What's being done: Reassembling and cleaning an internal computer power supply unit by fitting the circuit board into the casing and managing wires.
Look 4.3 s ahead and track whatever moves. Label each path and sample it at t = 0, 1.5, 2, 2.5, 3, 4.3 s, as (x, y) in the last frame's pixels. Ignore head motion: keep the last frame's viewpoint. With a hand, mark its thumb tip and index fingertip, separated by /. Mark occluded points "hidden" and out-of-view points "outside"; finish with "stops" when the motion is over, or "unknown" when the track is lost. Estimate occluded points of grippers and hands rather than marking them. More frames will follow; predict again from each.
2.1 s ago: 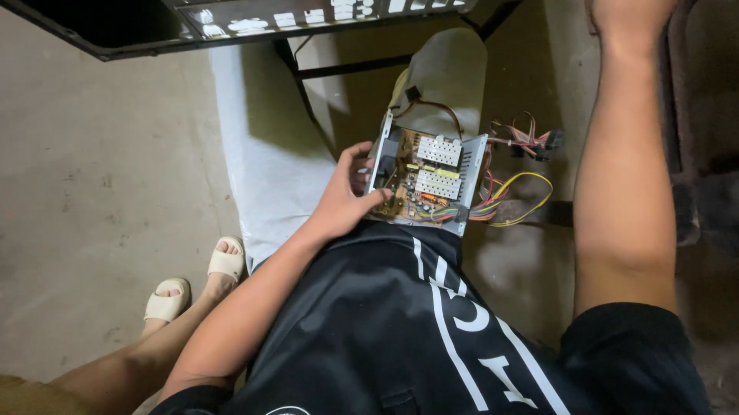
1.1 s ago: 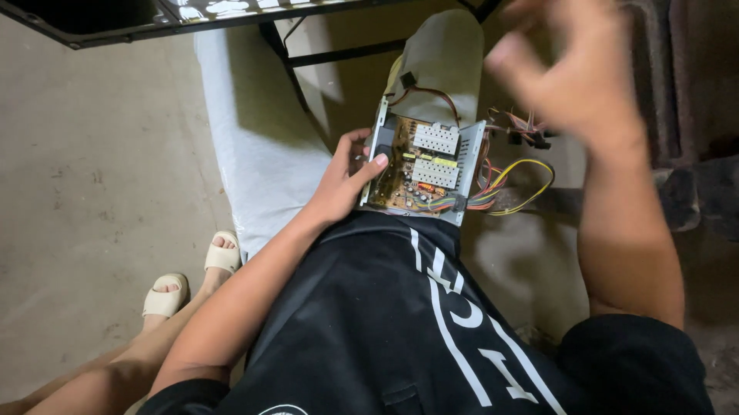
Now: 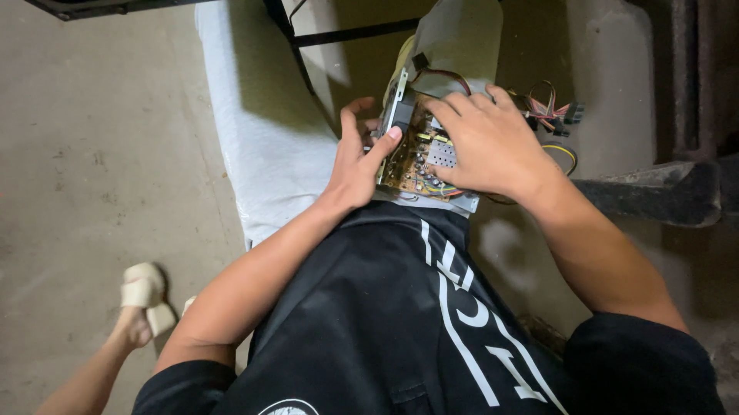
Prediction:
open computer power supply unit with colored wires: (430, 150) (439, 150) (444, 153) (443, 148) (444, 151) (445, 154)
left hand: (398, 132)/(371, 103) (395, 136)/(376, 108) (401, 136)/(375, 109) (408, 143)/(383, 110) stops
right hand: (437, 174)/(433, 104) (495, 177)/(472, 154) (487, 204)/(472, 197) (494, 212)/(509, 206) (464, 208)/(469, 185) (457, 207)/(474, 186)

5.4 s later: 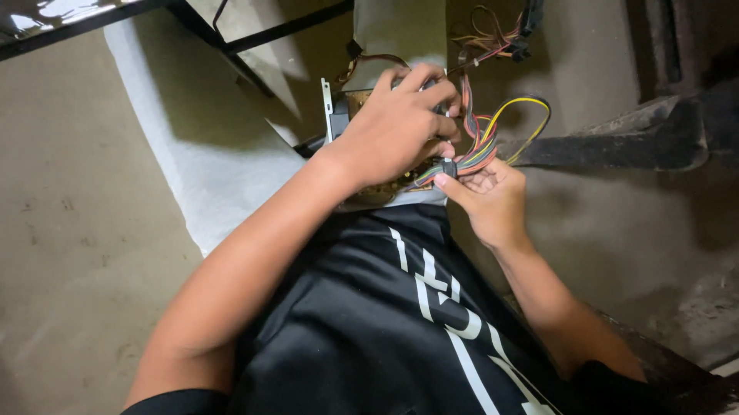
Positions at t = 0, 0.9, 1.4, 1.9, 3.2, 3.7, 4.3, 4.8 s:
right hand: (444, 185)/(454, 165) (447, 178)/(449, 165) (444, 178)/(444, 161) (443, 179)/(447, 160) (453, 191)/(454, 161) (460, 185)/(456, 154) (472, 153)/(455, 142) (465, 174)/(459, 147)

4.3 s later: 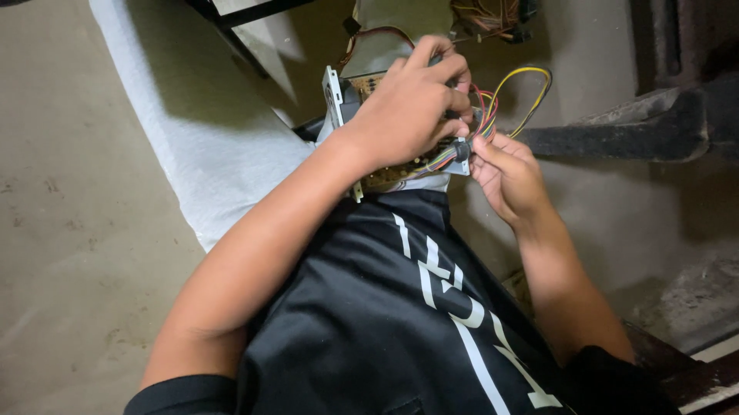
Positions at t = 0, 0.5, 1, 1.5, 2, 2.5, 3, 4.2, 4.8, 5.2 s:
right hand: (479, 142)/(461, 131) (471, 164)/(465, 136) (454, 177)/(462, 137) (469, 162)/(466, 136) (473, 153)/(468, 152) (473, 144)/(464, 156) (467, 157)/(461, 152) (477, 153)/(463, 141) (475, 146)/(462, 148) (472, 140)/(461, 148)

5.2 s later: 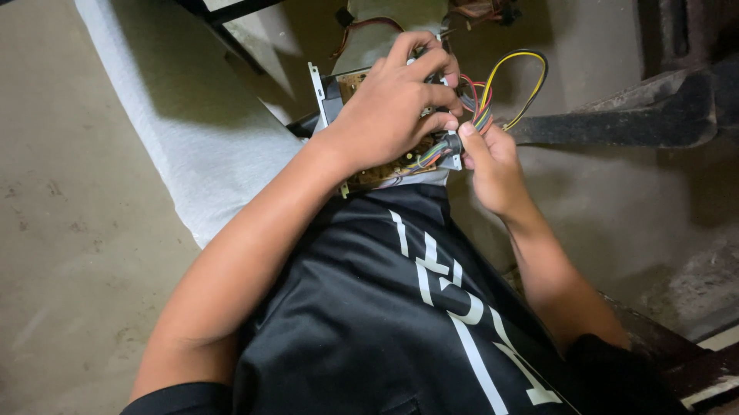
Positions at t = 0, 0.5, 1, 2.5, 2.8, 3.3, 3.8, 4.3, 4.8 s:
left hand: (452, 123)/(451, 115) (451, 124)/(454, 112) (432, 161)/(432, 150) (429, 152)/(429, 148) (424, 157)/(419, 155) (425, 157)/(423, 151) (428, 158)/(424, 149) (426, 159)/(422, 148) (426, 162)/(420, 161)
right hand: (468, 131)/(457, 140) (462, 147)/(454, 146) (464, 147)/(453, 143) (464, 167)/(453, 138) (463, 161)/(453, 140) (465, 158)/(455, 140) (464, 150)/(455, 146) stops

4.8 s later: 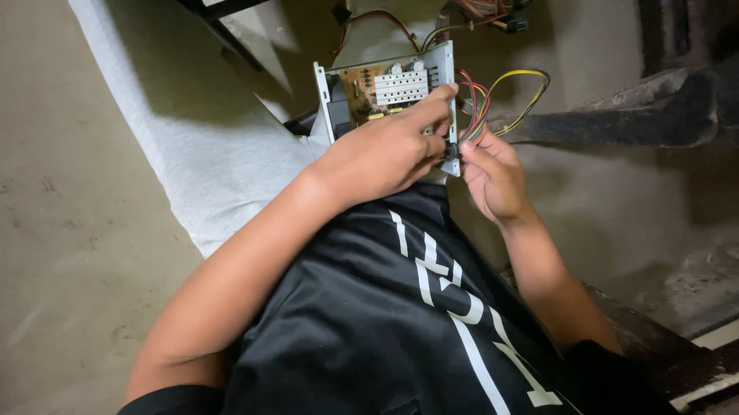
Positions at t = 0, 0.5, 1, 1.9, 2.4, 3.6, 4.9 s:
open computer power supply unit with colored wires: (390, 119) (392, 122) (384, 118) (379, 119) stops
left hand: (431, 159)/(424, 159) (431, 174)/(428, 162) (434, 169)/(433, 146) (433, 168)/(452, 120) (433, 170)/(452, 115) (433, 169)/(449, 119) (430, 165)/(455, 129)
right hand: (466, 146)/(450, 130) (466, 163)/(460, 146) (462, 176)/(458, 149) (464, 163)/(453, 153) (459, 170)/(452, 157) (455, 171)/(453, 159) (430, 174)/(443, 152)

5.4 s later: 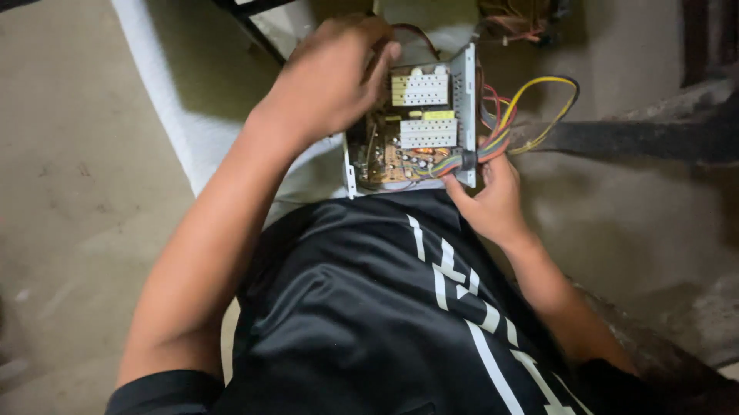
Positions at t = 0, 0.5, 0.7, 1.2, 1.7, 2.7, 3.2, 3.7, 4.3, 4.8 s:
left hand: (391, 59)/(384, 51) (378, 67)/(350, 81) (375, 68)/(354, 79) (367, 78)/(352, 85) (358, 77)/(357, 76) (358, 85)/(362, 73) (374, 72)/(376, 60) (471, 90)/(427, 18) (477, 124)/(454, 28) (478, 124)/(450, 35)
right hand: (448, 180)/(461, 152) (447, 188)/(459, 151) (443, 185)/(457, 148) (451, 183)/(456, 183) (452, 191)/(436, 183) (465, 198)/(449, 182) (503, 148)/(483, 161) (487, 143)/(472, 148) (494, 154)/(484, 144) (470, 182)/(470, 144)

